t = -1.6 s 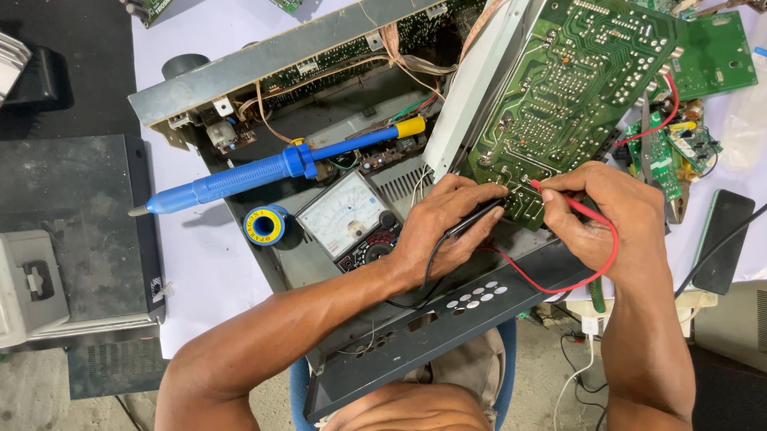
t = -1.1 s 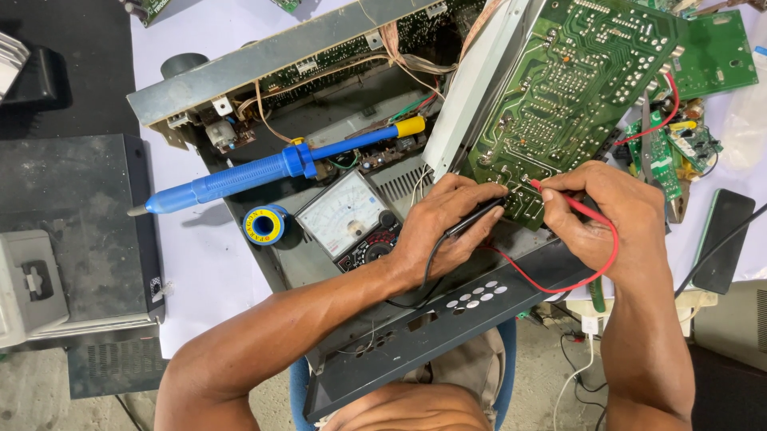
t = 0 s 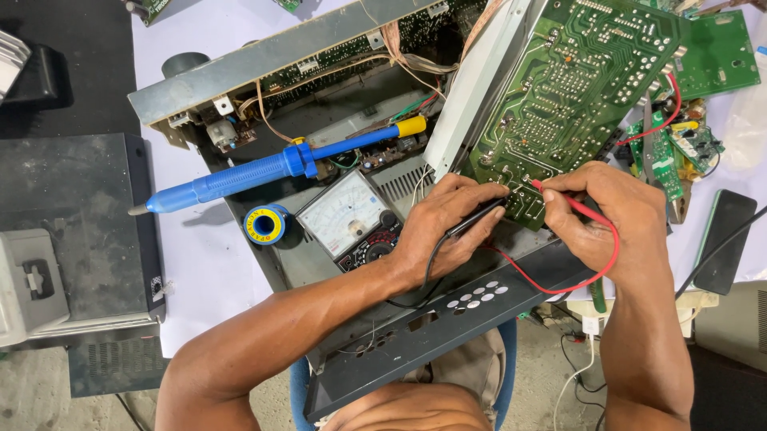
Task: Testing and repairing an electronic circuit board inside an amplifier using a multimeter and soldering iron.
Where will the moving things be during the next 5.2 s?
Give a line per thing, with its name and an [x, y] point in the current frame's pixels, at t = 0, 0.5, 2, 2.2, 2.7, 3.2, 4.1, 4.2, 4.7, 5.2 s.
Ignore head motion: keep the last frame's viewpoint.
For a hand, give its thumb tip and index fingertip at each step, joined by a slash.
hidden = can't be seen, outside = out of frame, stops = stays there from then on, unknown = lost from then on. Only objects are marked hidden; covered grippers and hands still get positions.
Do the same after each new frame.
red multimeter probe: [573, 202] [572, 203] [574, 205] [589, 206] [489, 229] [489, 229] [489, 229] [489, 229] [489, 229] hidden
black multimeter probe: [475, 215] [474, 216] [474, 216] [455, 210] [456, 286] [456, 286] [456, 286] [456, 286] [456, 286] hidden
left hand: [500, 212]/[507, 191] [500, 211]/[507, 190] [499, 213]/[506, 190] [485, 202]/[491, 179] [448, 235]/[465, 221] [450, 183]/[426, 164] [459, 200]/[442, 177] [460, 201]/[442, 176] [470, 190]/[461, 203] [496, 205]/[475, 172]
right hand: [551, 189]/[547, 194] [553, 189]/[547, 194] [550, 190]/[546, 193] [567, 193]/[566, 184] [576, 248]/[557, 223] [642, 143]/[653, 112] [589, 143]/[598, 109] [588, 143]/[597, 106] [595, 137]/[601, 104] [597, 143]/[606, 110]

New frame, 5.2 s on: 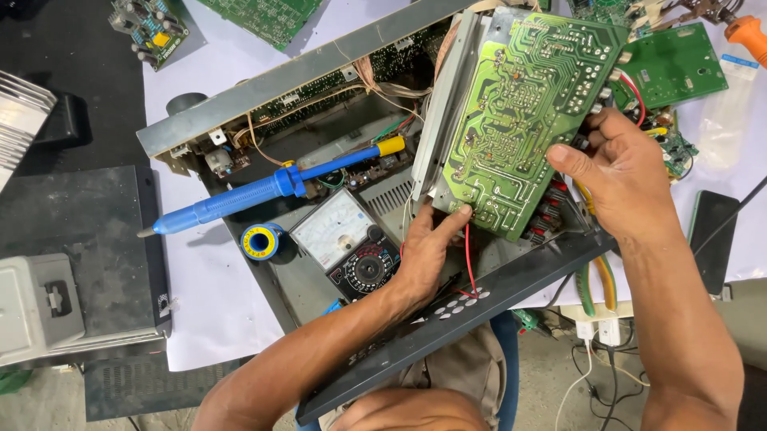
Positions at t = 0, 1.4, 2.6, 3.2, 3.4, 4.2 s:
green circuit board with metal heatsink: [525, 119] [557, 119] [534, 122] stops
left hand: [467, 210]/[452, 182] [483, 203]/[473, 173] [477, 201]/[471, 178] [475, 202]/[460, 182] [463, 213]/[435, 206] [449, 229]/[438, 237]
right hand: [554, 149]/[562, 119] [586, 167]/[579, 147] [567, 160]/[552, 128] [566, 159]/[550, 130] [571, 155]/[565, 142] [579, 157]/[565, 136]

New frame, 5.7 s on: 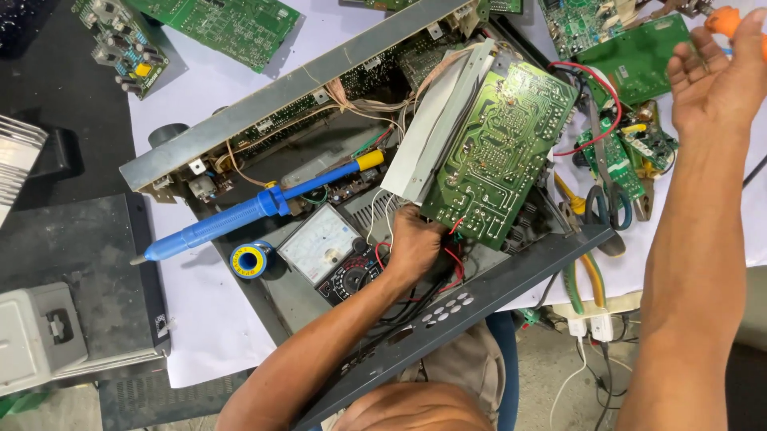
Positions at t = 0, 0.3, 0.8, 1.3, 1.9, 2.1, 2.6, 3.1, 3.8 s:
orange soldering iron: [731, 24] [746, 19] [601, 205] [579, 212] [559, 186] [550, 172] [686, 149] [682, 174] outside
left hand: [439, 227]/[441, 218] [443, 231]/[440, 219] [441, 232]/[436, 230] [444, 230]/[442, 223] [446, 228]/[445, 224] [448, 230]/[444, 225] [448, 229]/[433, 212] [427, 248]/[423, 205] [445, 240]/[416, 208]
right hand: [759, 18]/[712, 26] outside [578, 195]/[588, 185] [554, 215]/[563, 205] [527, 195]/[527, 182] [513, 186]/[521, 178] [688, 135]/[687, 118] [688, 169]/[683, 148] outside

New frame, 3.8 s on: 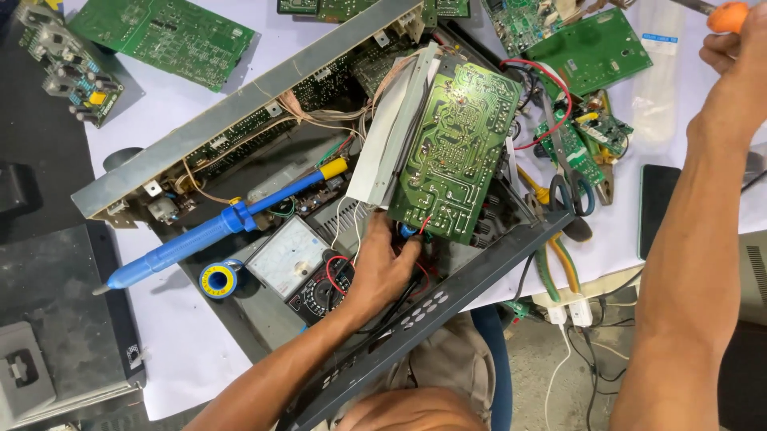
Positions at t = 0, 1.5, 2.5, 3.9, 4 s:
green circuit board with metal heatsink: [452, 146] [432, 142] stops
red multimeter probe: hidden [372, 249] [348, 251] [335, 185] [342, 167]
black multimeter probe: hidden [380, 290] [362, 298] [319, 243] [343, 230]
orange soldering iron: [727, 17] [621, 16] [621, 16] hidden hidden
small blue capacitor: [409, 232] [265, 251] [271, 280] [312, 268] [308, 266]
left hand: [416, 240]/[386, 211] [277, 259]/[273, 234] [280, 284]/[275, 259] [336, 284]/[321, 241] [311, 277]/[325, 241]
right hand: [762, 14]/[730, 19] [524, 140]/[524, 139] [368, 267]/[353, 239] [326, 215]/[316, 215] [340, 198]/[327, 197]

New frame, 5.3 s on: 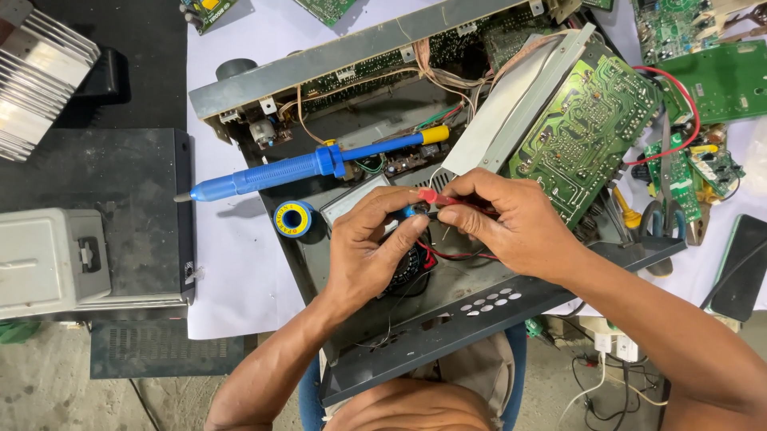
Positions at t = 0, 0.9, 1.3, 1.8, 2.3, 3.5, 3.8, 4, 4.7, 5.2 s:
red multimeter probe: [446, 200] [444, 194] [445, 192] [439, 196] [441, 193] [441, 193] [442, 193] [442, 193] [443, 192] [462, 183]
black multimeter probe: [441, 217] [440, 206] [441, 205] [435, 207] [439, 208] [440, 208] [442, 208] [442, 208] [442, 208] [455, 201]
small blue capacitor: [410, 212] [402, 192] [404, 191] [401, 193] [403, 190] [402, 190] [403, 190] [403, 190] [404, 189] [400, 175]
left hand: [423, 216]/[426, 195] [415, 200]/[427, 174] [422, 199]/[435, 174] [416, 202]/[428, 179] [420, 196]/[431, 174] [421, 201]/[429, 177] [421, 201]/[429, 177] [422, 201]/[430, 177] [421, 200]/[428, 176] [416, 183]/[424, 160]
right hand: [450, 210]/[444, 202] [458, 199]/[437, 178] [464, 200]/[445, 179] [461, 204]/[440, 182] [458, 206]/[439, 182] [457, 213]/[444, 182] [458, 212]/[445, 183] [459, 213]/[445, 183] [458, 212]/[445, 182] [467, 190]/[459, 176]

